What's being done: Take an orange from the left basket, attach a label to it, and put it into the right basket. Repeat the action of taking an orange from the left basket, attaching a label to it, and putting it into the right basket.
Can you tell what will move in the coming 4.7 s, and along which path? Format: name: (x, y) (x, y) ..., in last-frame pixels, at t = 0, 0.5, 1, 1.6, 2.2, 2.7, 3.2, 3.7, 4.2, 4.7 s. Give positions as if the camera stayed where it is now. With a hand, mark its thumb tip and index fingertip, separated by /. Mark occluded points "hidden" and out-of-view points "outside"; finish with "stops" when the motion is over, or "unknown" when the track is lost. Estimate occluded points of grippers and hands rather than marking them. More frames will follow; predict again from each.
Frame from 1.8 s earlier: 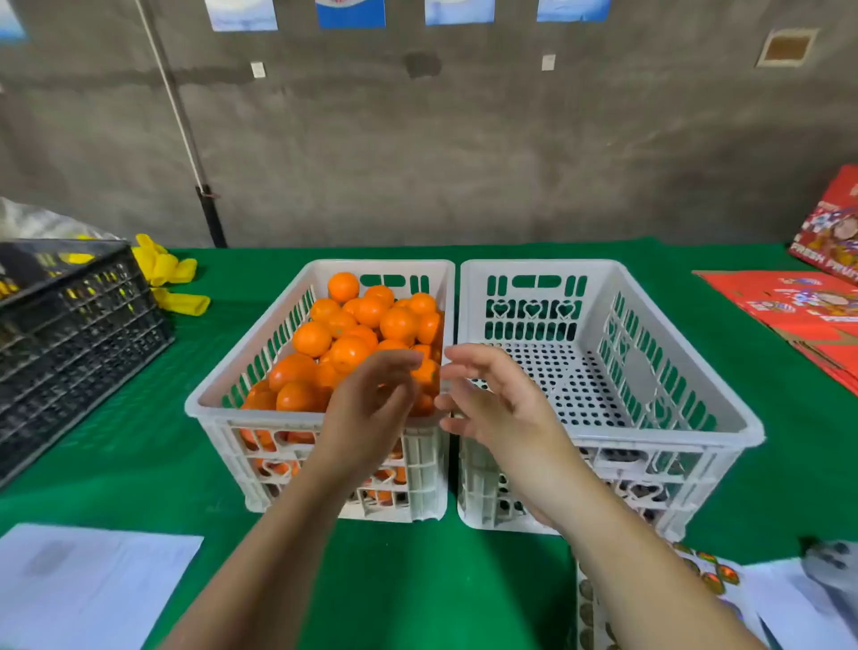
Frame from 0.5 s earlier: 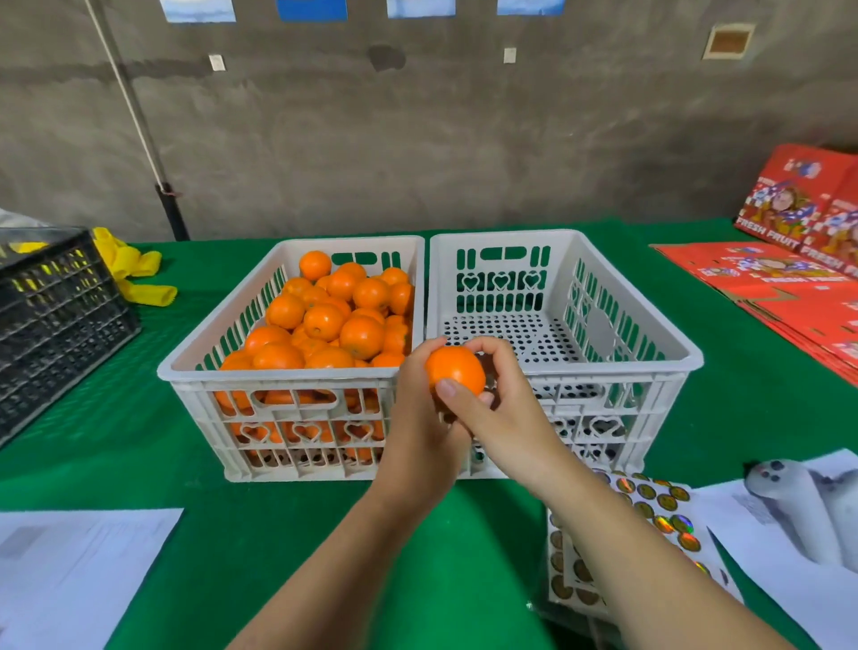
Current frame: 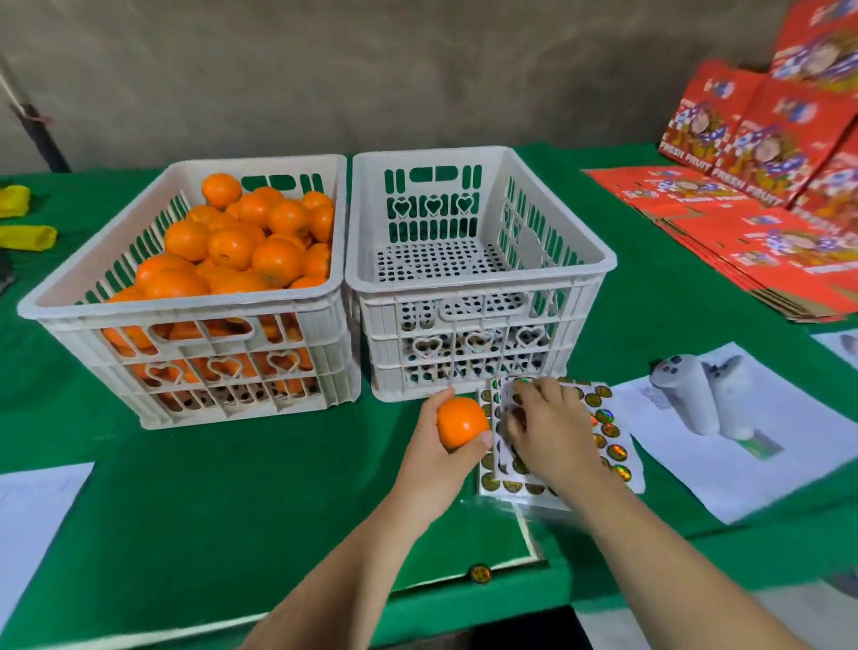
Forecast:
orange: (461, 422) (478, 438) (478, 432) (460, 424) (434, 392) (418, 187) (376, 268) stops
orange: hidden hidden hidden hidden hidden hidden (274, 258) (279, 255) (445, 375) (480, 441)
left hand: (495, 433)/(461, 386) (510, 457)/(484, 421) (513, 455)/(494, 401) (496, 452)/(471, 394) (472, 397)/(463, 369) (298, 226)/(312, 215) (276, 285)/(266, 244) (285, 270)/(262, 251) (419, 343)/(445, 338) (497, 391)/(498, 396)
right hand: (510, 416)/(518, 393) (500, 424)/(510, 404) (508, 408)/(506, 417) (478, 422)/(471, 405) (439, 435)/(431, 357) (431, 236)/(433, 159) (427, 265)/(418, 232) (481, 357)/(488, 302) (495, 419)/(511, 396) (496, 416)/(496, 393)

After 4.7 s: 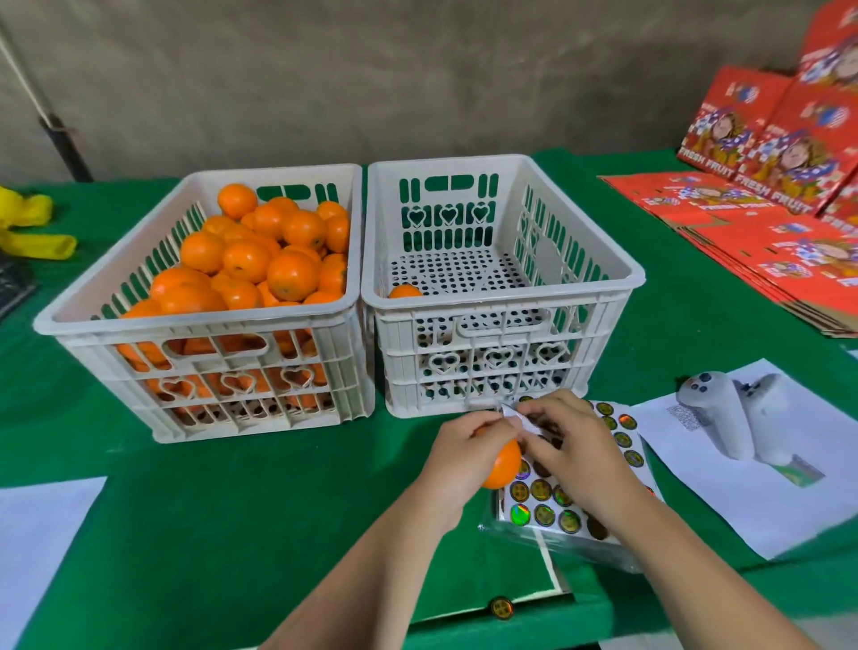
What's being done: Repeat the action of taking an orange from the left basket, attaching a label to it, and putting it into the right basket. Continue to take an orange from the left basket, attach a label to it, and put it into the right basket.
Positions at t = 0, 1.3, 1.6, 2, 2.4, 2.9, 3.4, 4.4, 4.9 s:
orange: (500, 462) (499, 444) (502, 437) (486, 413) (421, 284) (464, 295) stops
orange: hidden hidden hidden hidden hidden hidden (311, 232) (500, 447) (493, 445)
round shiny sticker: hidden (506, 429) (490, 399) (464, 350) (430, 285) hidden hidden hidden hidden
left hand: (518, 412)/(519, 417) (478, 383)/(489, 393) (531, 406)/(513, 398) (519, 408)/(506, 366) (433, 254)/(413, 213) (316, 282)/(299, 253) (346, 242)/(295, 192) (530, 472)/(504, 404) (523, 466)/(494, 403)
right hand: (517, 437)/(517, 413) (509, 428)/(513, 433) (503, 425)/(505, 413) (501, 408)/(484, 383) (451, 309)/(416, 239) (460, 271)/(464, 243) (523, 452)/(529, 440) (527, 424)/(528, 428) (503, 423)/(513, 434)

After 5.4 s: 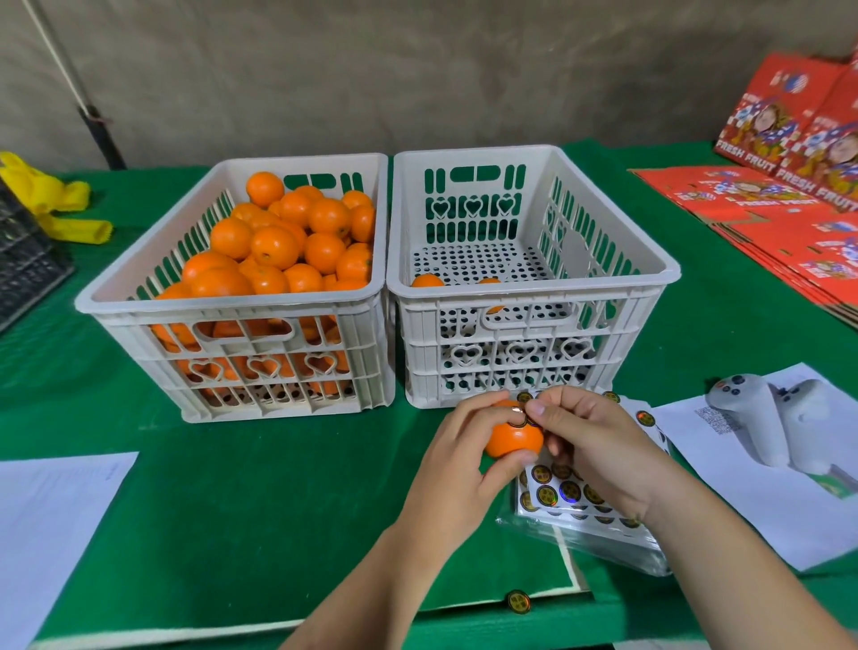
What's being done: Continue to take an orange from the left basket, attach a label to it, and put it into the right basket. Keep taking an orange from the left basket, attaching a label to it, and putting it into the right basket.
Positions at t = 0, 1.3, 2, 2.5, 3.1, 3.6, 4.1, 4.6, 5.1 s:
orange: (513, 433) (498, 408) (467, 257) (446, 305) stops
orange: hidden hidden hidden hidden (293, 224) (436, 315) (455, 349) (472, 272) (468, 323)
round shiny sticker: (524, 398) (513, 359) (550, 274) (475, 333) (441, 330) (466, 307) (464, 343) hidden hidden
left hand: (534, 453)/(523, 414) (517, 425)/(508, 386) (489, 246)/(474, 174) (311, 264)/(319, 253) (297, 245)/(295, 200) (466, 355)/(434, 280) (474, 383)/(454, 316) (435, 294)/(417, 234) (358, 284)/(364, 269)
right hand: (529, 406)/(525, 419) (516, 388)/(510, 361) (541, 298)/(551, 275) (482, 353)/(478, 339) (449, 340)/(444, 333) (475, 305)/(476, 314) (463, 335)/(485, 335) (465, 270)/(473, 236) (456, 264)/(469, 243)

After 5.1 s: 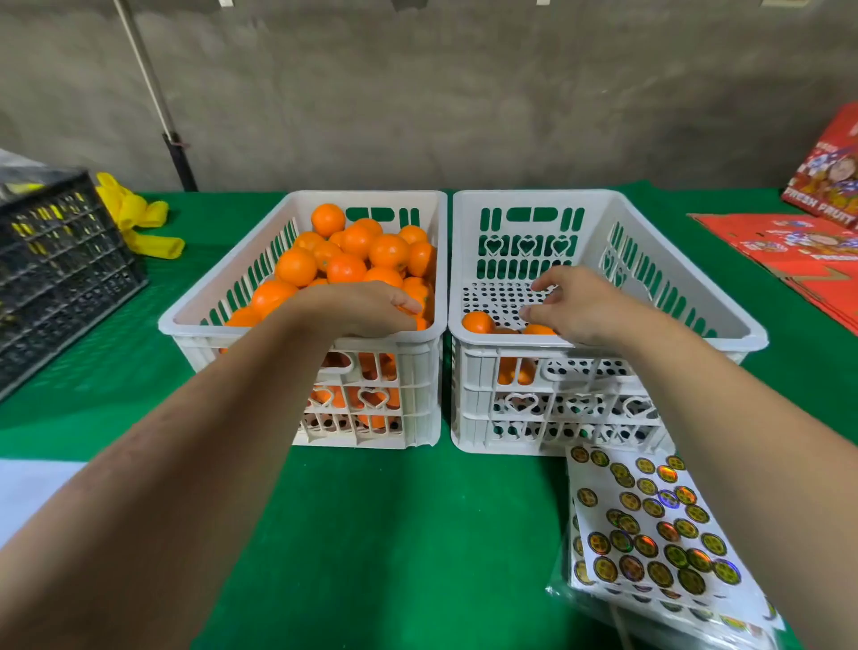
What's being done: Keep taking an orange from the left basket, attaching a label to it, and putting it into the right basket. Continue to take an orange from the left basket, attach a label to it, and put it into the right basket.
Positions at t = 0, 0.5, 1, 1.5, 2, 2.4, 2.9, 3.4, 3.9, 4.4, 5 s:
orange: (408, 318) (412, 276) (565, 436) (546, 472) (529, 495) (530, 491) (524, 476) (532, 465) (531, 383) (565, 366) (565, 366)
orange: (291, 317) (291, 317) (291, 317) (291, 317) (291, 317) (291, 317) (291, 317) (291, 317) (291, 317) (320, 313) (453, 384)
sheet of round shiny stickers: (653, 520) (653, 520) (658, 531) (661, 539) (657, 539) stops
round shiny sticker: hidden hidden hidden hidden hidden hidden (568, 448) (556, 422) (540, 385) hidden hidden
left hand: (417, 322)/(422, 307) (432, 289)/(416, 236) (593, 472)/(576, 402) (575, 490)/(554, 439) (540, 473)/(544, 466) (549, 464)/(545, 460) (499, 426)/(525, 433) (550, 436)/(544, 426) (541, 365)/(522, 314) (326, 319)/(319, 307) (447, 351)/(460, 345)
right hand: (518, 310)/(531, 288) (567, 336)/(565, 312) (582, 466)/(585, 461) (572, 468)/(582, 467) (565, 476)/(571, 464) (586, 461)/(583, 465) (571, 447)/(571, 450) (531, 452)/(552, 420) (539, 360)/(517, 343) (524, 290)/(529, 265) (582, 462)/(586, 454)

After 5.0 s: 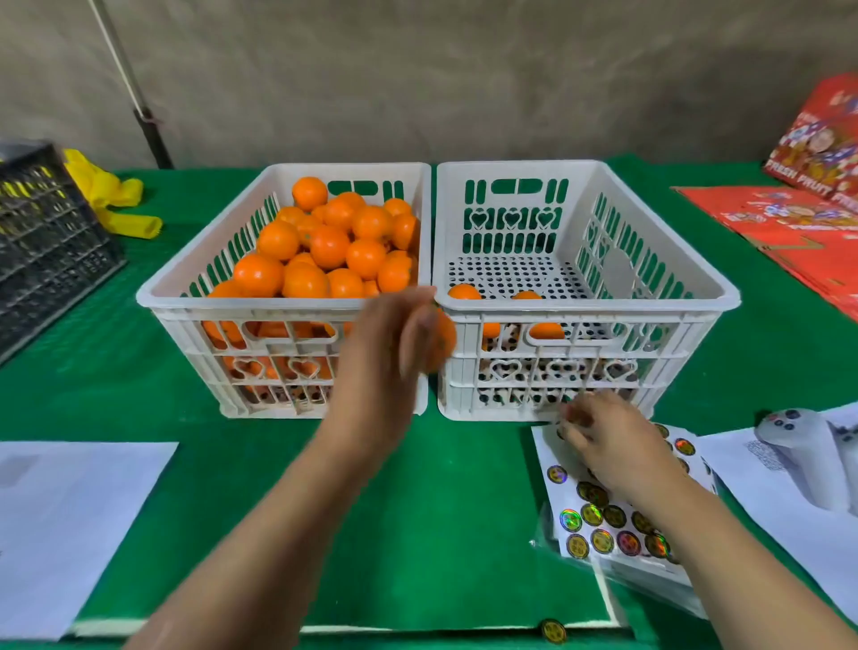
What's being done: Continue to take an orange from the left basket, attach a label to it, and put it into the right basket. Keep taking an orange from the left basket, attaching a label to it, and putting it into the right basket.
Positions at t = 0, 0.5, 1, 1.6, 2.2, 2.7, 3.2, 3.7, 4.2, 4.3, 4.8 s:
orange: (432, 338) (537, 481) (528, 465) (512, 445) (530, 427) (516, 378) (522, 261) (558, 297) (590, 331) stops
orange: (306, 283) (306, 283) (306, 283) (306, 283) (306, 283) (306, 283) (306, 283) (314, 281) (430, 306) (482, 372) (537, 440)
round shiny sticker: hidden hidden hidden (532, 433) (517, 397) (504, 365) (518, 240) hidden hidden hidden hidden
left hand: (428, 312)/(442, 307) (520, 434)/(529, 445) (520, 424)/(521, 436) (484, 402)/(488, 404) (515, 393)/(544, 409) (489, 354)/(531, 360) (432, 241)/(439, 252) (326, 290)/(314, 265) (453, 331)/(413, 275) (510, 402)/(466, 340) (556, 439)/(540, 416)
right hand: (564, 424)/(567, 417) (562, 451)/(571, 429) (554, 442)/(555, 432) (553, 442)/(543, 431) (523, 453)/(519, 403) (513, 414)/(517, 355) (512, 287)/(533, 235) (552, 387)/(551, 359) (545, 445)/(567, 433) (545, 444)/(564, 433) (558, 449)/(564, 440)

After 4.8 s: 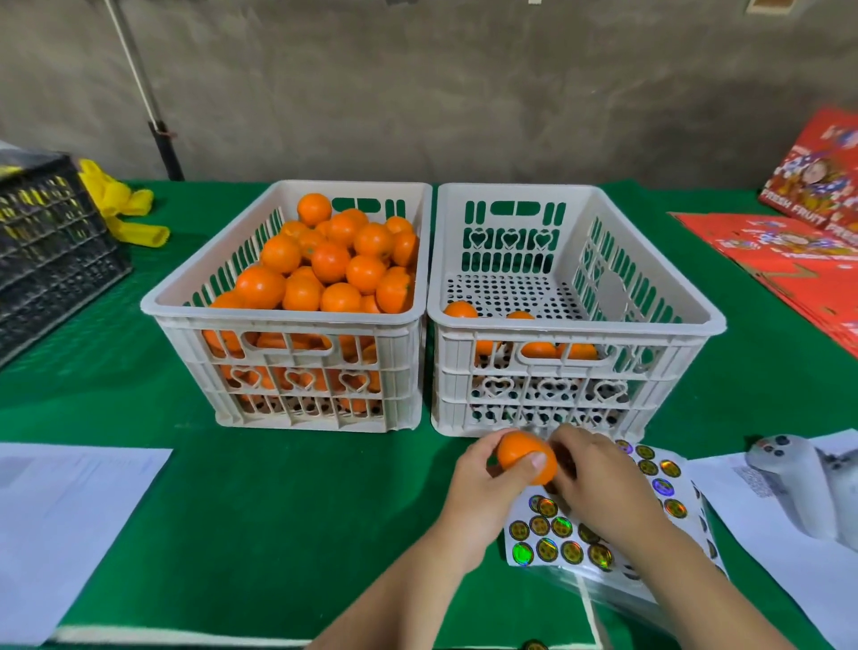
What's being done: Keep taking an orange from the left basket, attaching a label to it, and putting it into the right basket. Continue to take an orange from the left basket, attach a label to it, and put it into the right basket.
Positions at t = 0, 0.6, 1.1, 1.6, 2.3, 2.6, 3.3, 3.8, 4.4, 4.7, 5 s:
orange: (526, 457) (509, 459) (501, 451) (490, 448) (496, 463) (493, 450) (500, 427) (516, 277) (499, 360) stops
sheet of round shiny stickers: (603, 507) (582, 501) stops
round shiny sticker: hidden (536, 435) (525, 445) (520, 442) (513, 444) (509, 445) hidden hidden hidden hidden hidden
round shiny sticker: hidden (549, 435) hidden hidden (533, 395) (539, 382) hidden hidden (476, 293) stops
left hand: (545, 458)/(531, 434) (517, 440)/(517, 417) (512, 427)/(513, 420) (521, 447)/(519, 438) (526, 443)/(519, 436) (482, 407)/(499, 410) (516, 407)/(507, 380) (459, 258)/(468, 242) (384, 312)/(386, 268) (383, 310)/(394, 260) (389, 301)/(390, 262)
right hand: (548, 467)/(554, 459) (534, 441)/(535, 430) (537, 440)/(527, 418) (534, 439)/(532, 437) (522, 432)/(536, 395) (514, 442)/(538, 381) (504, 429)/(549, 343) (503, 282)/(564, 198) (484, 285)/(481, 287) stops

